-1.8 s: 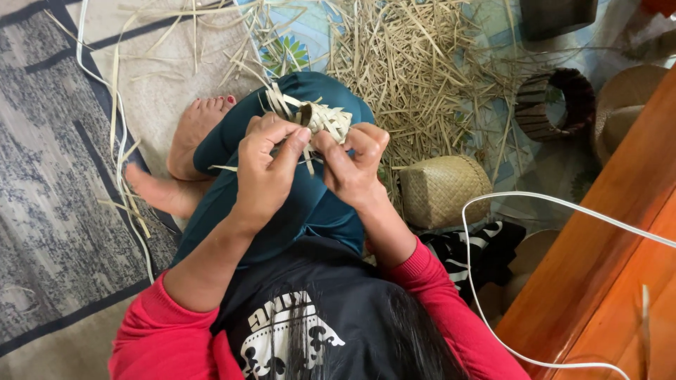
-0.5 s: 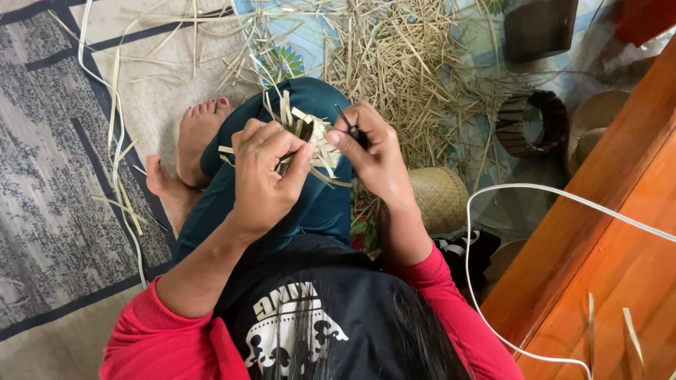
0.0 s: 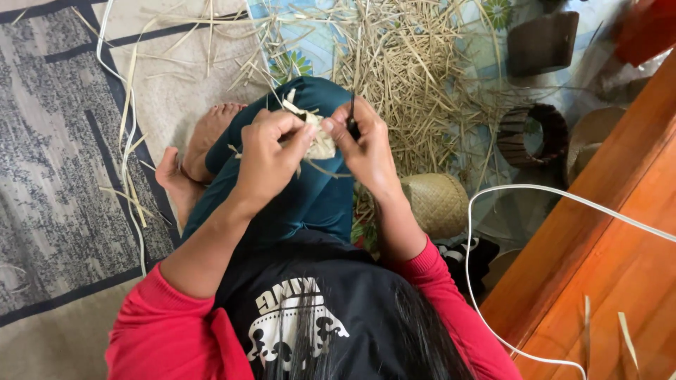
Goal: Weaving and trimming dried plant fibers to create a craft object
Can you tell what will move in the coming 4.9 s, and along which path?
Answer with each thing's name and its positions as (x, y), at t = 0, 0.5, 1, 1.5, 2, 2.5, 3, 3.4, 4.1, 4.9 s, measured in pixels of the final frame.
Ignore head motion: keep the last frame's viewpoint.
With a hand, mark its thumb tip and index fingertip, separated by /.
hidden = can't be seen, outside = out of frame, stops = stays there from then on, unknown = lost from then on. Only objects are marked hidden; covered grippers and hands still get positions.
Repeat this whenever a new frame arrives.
small woven fiber craft: (316, 135) (333, 113) (334, 117) (331, 114) (338, 111) (329, 104) (321, 115) (335, 120) (343, 116) (336, 120)
small black-handled tool: (352, 121) (418, 114) (400, 122) (382, 129) (365, 135) hidden hidden hidden hidden hidden
left hand: (315, 127)/(307, 140) (313, 120)/(310, 86) (324, 123)/(327, 114) (319, 115)/(322, 109) (326, 112)/(329, 102) (323, 117)/(321, 97) (303, 120)/(299, 103) (309, 124)/(314, 109) (319, 123)/(316, 110) (323, 129)/(330, 126)
right hand: (325, 119)/(336, 124) (405, 102)/(406, 85) (366, 153)/(344, 136) (363, 160)/(335, 135) (369, 157)/(341, 130) (363, 153)/(330, 130) (344, 151)/(317, 127) (348, 156)/(326, 140) (367, 141)/(348, 121) (356, 142)/(342, 129)

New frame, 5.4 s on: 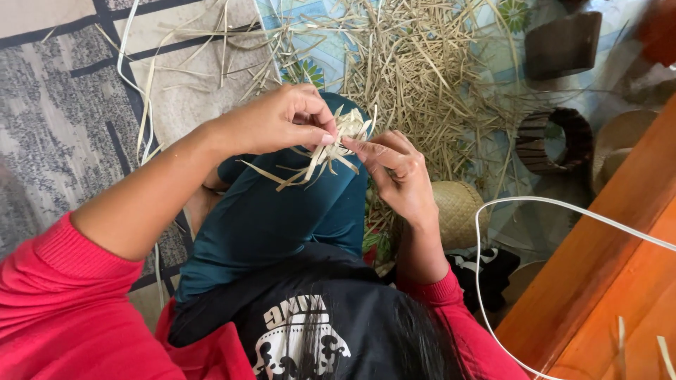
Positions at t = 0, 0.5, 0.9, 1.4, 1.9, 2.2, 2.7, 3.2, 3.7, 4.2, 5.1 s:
small woven fiber craft: (343, 132) (336, 131) (338, 125) (347, 123) (351, 124) (347, 123) (344, 124) (343, 122) (343, 120) (345, 119) (348, 117)
left hand: (331, 141)/(331, 137) (318, 142)/(312, 136) (314, 128)/(317, 126) (327, 144)/(323, 142) (331, 146)/(331, 141) (325, 137)/(326, 137) (329, 141)/(332, 130) (324, 134)/(331, 127) (319, 130)/(326, 123) (323, 128)/(332, 123) (330, 128)/(337, 124)
right hand: (359, 153)/(346, 142) (351, 157)/(333, 143) (352, 153)/(335, 132) (358, 152)/(343, 138) (359, 149)/(349, 135) (354, 150)/(341, 135) (355, 149)/(342, 135) (356, 147)/(342, 132) (355, 147)/(341, 131) (365, 151)/(340, 129) (374, 149)/(345, 125)

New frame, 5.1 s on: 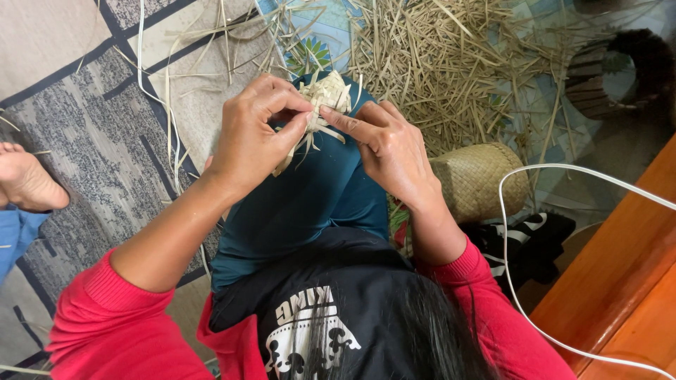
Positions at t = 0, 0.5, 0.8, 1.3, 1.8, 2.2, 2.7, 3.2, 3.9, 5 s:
small woven fiber craft: (324, 97) (324, 97) (323, 97) (322, 96) (318, 95) (316, 95) (340, 99) (446, 103) (439, 112) (412, 121)
small black-handled tool: hidden (387, 113) (364, 107) (362, 109) (359, 108) (358, 108) (416, 110) (494, 113) (487, 123) (456, 126)
left hand: (307, 112)/(312, 107) (309, 111)/(314, 109) (305, 108)/(308, 110) (315, 116)/(316, 117) (310, 110)/(307, 111) (308, 106)/(298, 108) (327, 119)/(313, 106) (405, 113)/(402, 96) (404, 141)/(410, 105) (390, 152)/(377, 127)
right hand: (360, 127)/(321, 107) (363, 109)/(367, 67) (343, 103)/(343, 78) (339, 104)/(340, 78) (336, 103)/(336, 79) (334, 105)/(337, 80) (371, 104)/(374, 64) (458, 111)/(455, 63) (445, 129)/(444, 79) (436, 136)/(415, 85)

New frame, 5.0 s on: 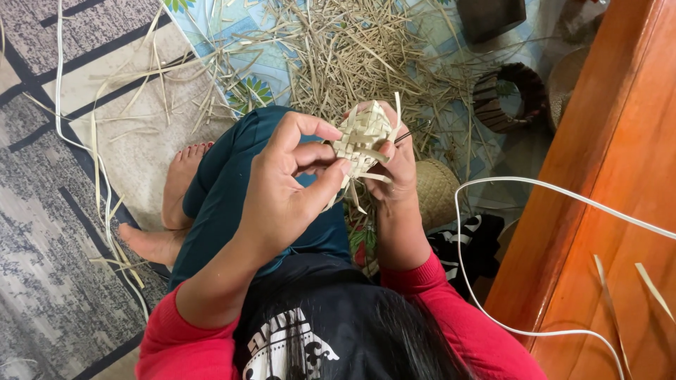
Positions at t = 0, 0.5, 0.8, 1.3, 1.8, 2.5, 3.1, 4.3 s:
small woven fiber craft: (362, 137) (324, 109) (326, 106) (333, 110) (341, 113) (297, 160) (286, 157) (290, 162)
small black-handled tool: (399, 139) (404, 151) (376, 165) (383, 169) (382, 176) (342, 165) (313, 157) (296, 152)
left hand: (348, 164)/(333, 143) (315, 146)/(276, 160) (323, 150)/(291, 182) (329, 157)/(301, 195) (336, 158)/(320, 170) (286, 179)/(285, 138) (281, 155)/(283, 154) (290, 172)/(287, 104)
right hand: (384, 148)/(360, 109) (383, 136)/(404, 131) (336, 148)/(350, 143) (342, 149)/(356, 147) (352, 147)/(355, 149) (304, 178)/(297, 144) (285, 167)/(281, 141) (300, 158)/(301, 155)

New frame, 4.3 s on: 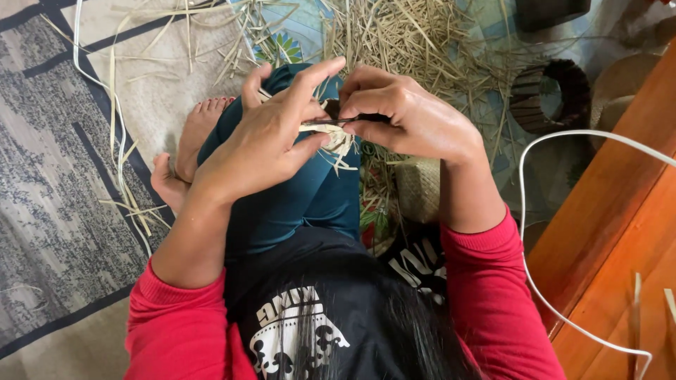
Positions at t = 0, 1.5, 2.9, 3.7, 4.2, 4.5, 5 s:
small woven fiber craft: (332, 132) (320, 112) outside (309, 106) (309, 100) stops
small black-handled tool: (340, 121) (358, 124) hidden hidden hidden hidden hidden
left hand: (328, 142)/(340, 65) (314, 106)/(290, 87) (199, 40)/(184, 14) (281, 122)/(290, 85) (286, 125)/(287, 79) (285, 128)/(277, 70) (271, 128)/(278, 68)
right hand: (343, 129)/(344, 125) (323, 132)/(340, 98) (346, 163)/(343, 168) (347, 147)/(321, 124) (339, 154)/(311, 126) (337, 152)/(309, 121) (339, 149)/(316, 119)

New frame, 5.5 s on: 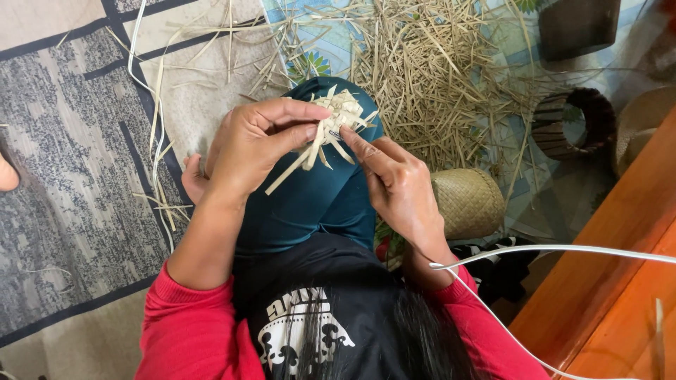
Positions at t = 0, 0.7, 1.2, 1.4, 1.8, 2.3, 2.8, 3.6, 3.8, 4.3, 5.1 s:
small woven fiber craft: (337, 114) (343, 121) (347, 118) (349, 112) (336, 92) (270, 74) (94, 95) (232, 89) (239, 85) (240, 75) (277, 54)
small black-handled tool: hidden (388, 146) (389, 134) (393, 136) (388, 141) (380, 147) hidden hidden hidden (408, 165) (357, 143)
left hand: (318, 131)/(321, 112) (342, 127)/(349, 128) (346, 143)/(348, 133) (340, 129)/(344, 118) (327, 114)/(327, 102) (249, 94)/(234, 79) (61, 144)/(52, 145) (204, 104)/(193, 82) (201, 97)/(197, 79) (219, 105)/(206, 71) (255, 86)/(252, 60)
right hand: (364, 159)/(341, 132) (348, 142)/(356, 128) (357, 116)/(359, 130) (361, 116)/(368, 127) (361, 131)/(366, 146) (347, 145)/(343, 144) (402, 120)/(405, 122) (403, 181)/(408, 179) (406, 181)/(412, 179) (411, 171)/(416, 172) (353, 159)/(358, 160)

